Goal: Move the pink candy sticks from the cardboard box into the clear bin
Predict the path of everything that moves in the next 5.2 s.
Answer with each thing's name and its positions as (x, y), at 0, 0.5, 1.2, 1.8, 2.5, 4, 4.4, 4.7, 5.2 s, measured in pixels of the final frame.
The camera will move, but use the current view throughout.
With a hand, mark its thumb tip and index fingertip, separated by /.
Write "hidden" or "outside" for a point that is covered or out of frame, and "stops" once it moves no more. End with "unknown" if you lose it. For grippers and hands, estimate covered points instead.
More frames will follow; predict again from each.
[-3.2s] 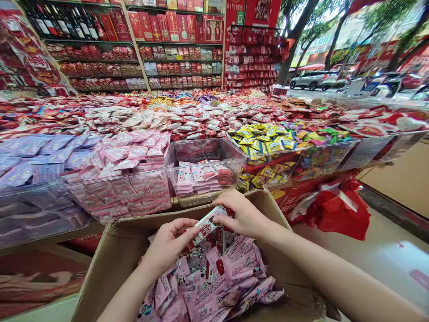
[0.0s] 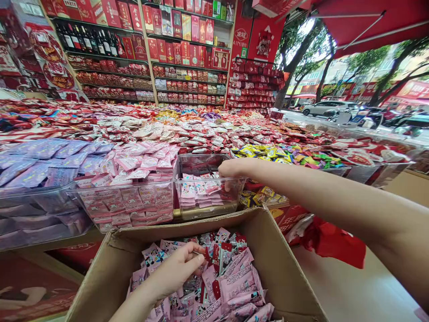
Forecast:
pink candy stick: hidden hidden (210, 267) (211, 239) (221, 164) hidden hidden hidden hidden
pink candy stick: hidden hidden hidden hidden hidden hidden (200, 270) (200, 243) (198, 233)
left hand: (204, 256)/(206, 256) outside/(217, 307) (208, 254)/(206, 264) (199, 241)/(193, 226) (185, 227)/(190, 229) (183, 314)/(193, 308) (189, 263)/(194, 263) (191, 232)/(185, 224) (187, 228)/(184, 228)
right hand: (227, 191)/(227, 183) (217, 201)/(213, 201) (216, 253)/(218, 255) (230, 249)/(226, 223) (240, 180)/(230, 172) (213, 276)/(217, 275) (211, 271)/(204, 247) (210, 252)/(211, 251) (216, 237)/(213, 232)

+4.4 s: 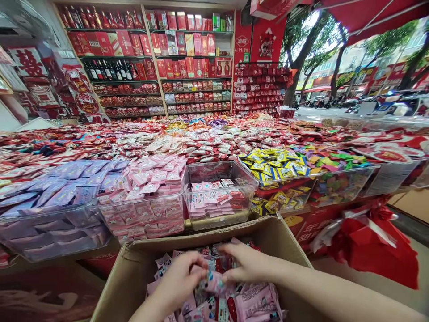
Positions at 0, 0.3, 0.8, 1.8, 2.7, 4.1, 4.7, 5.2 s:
pink candy stick: (213, 282) (211, 253) (209, 243) (230, 249) (197, 187) hidden hidden hidden
pink candy stick: hidden hidden hidden hidden hidden (215, 252) (211, 172) (199, 186)
left hand: (202, 274)/(207, 274) (201, 242)/(195, 234) (197, 239)/(195, 238) (199, 248)/(216, 254) unknown
right hand: (224, 283)/(217, 257) (222, 264)/(223, 262) (227, 248)/(225, 242) (237, 250)/(222, 239) (208, 192)/(197, 192) (236, 270)/(225, 238) (220, 170)/(220, 167) (213, 200)/(211, 193)

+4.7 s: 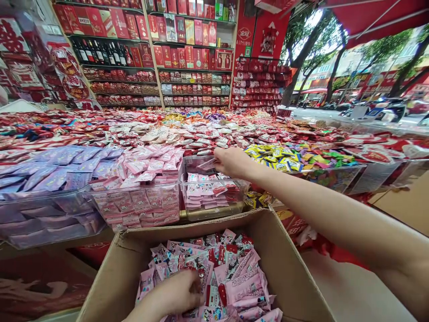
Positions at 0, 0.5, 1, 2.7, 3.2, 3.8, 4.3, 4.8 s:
pink candy stick: (208, 165) (195, 179) hidden hidden hidden hidden hidden hidden
pink candy stick: hidden hidden hidden (199, 239) (191, 176) stops
left hand: (200, 302)/(199, 298) outside (181, 300)/(188, 304) (190, 232)/(193, 233) (209, 285)/(211, 280) (194, 315)/(199, 303) (197, 301)/(201, 308) (198, 233)/(195, 239)
right hand: (218, 163)/(217, 160) (208, 193)/(207, 186) (200, 164)/(205, 166) (238, 266)/(215, 255) (194, 169)/(193, 172) (195, 176)/(187, 173) (219, 246)/(206, 250) (222, 253)/(224, 251)

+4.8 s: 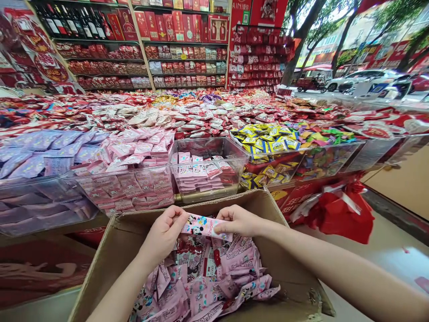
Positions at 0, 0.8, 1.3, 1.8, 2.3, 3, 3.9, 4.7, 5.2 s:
pink candy stick: (206, 226) (206, 132) (187, 180) (186, 181) (186, 179) (186, 177) (185, 172) (187, 185) (187, 185)
pink candy stick: hidden hidden hidden hidden hidden (170, 248) (184, 196) (163, 166) (188, 133)
left hand: (189, 214)/(187, 220) (192, 216)/(195, 225) (194, 237)/(195, 244) (170, 285)/(178, 280) (157, 246)/(162, 243) (168, 243)/(169, 235) (163, 205)/(160, 192) (146, 194)/(143, 186) (173, 209)/(173, 204)
right hand: (214, 232)/(217, 230) (215, 129)/(218, 117) (187, 170)/(188, 165) (186, 165)/(186, 162) (183, 163)/(188, 162) (185, 163)/(191, 162) (191, 162)/(183, 155) (169, 141)/(176, 145) (187, 125)/(195, 127)

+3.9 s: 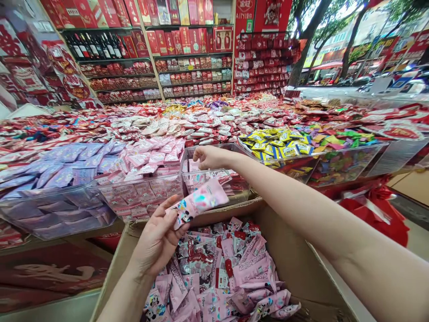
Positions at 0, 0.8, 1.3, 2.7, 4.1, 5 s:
pink candy stick: (196, 178) (200, 191) stops
pink candy stick: (197, 203) (178, 174) (200, 142) (194, 167) hidden hidden
left hand: (177, 212)/(174, 199) (162, 202)/(160, 194) (187, 216)/(187, 211) (197, 293)/(201, 289) (214, 238)/(210, 236) (206, 230)/(197, 212)
right hand: (202, 169)/(195, 162) (184, 152)/(190, 155) (199, 134)/(207, 135) (193, 180)/(197, 173) (213, 225)/(216, 218) (221, 251)/(219, 242)

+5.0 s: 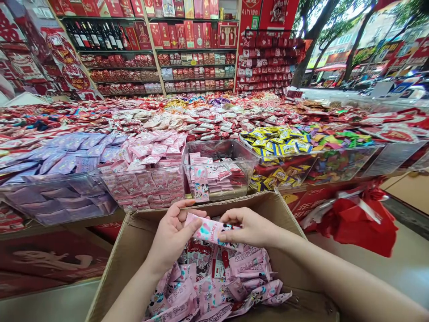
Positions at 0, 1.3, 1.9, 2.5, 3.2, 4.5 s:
pink candy stick: (212, 232) (205, 181) (200, 171) (194, 161) hidden hidden
left hand: (204, 220)/(196, 203) (200, 221)/(202, 219) (203, 225)/(204, 224) (205, 228)/(206, 228) (208, 235)/(210, 234) (203, 248)/(201, 248)
right hand: (218, 239)/(216, 232) (198, 172)/(203, 166) unknown

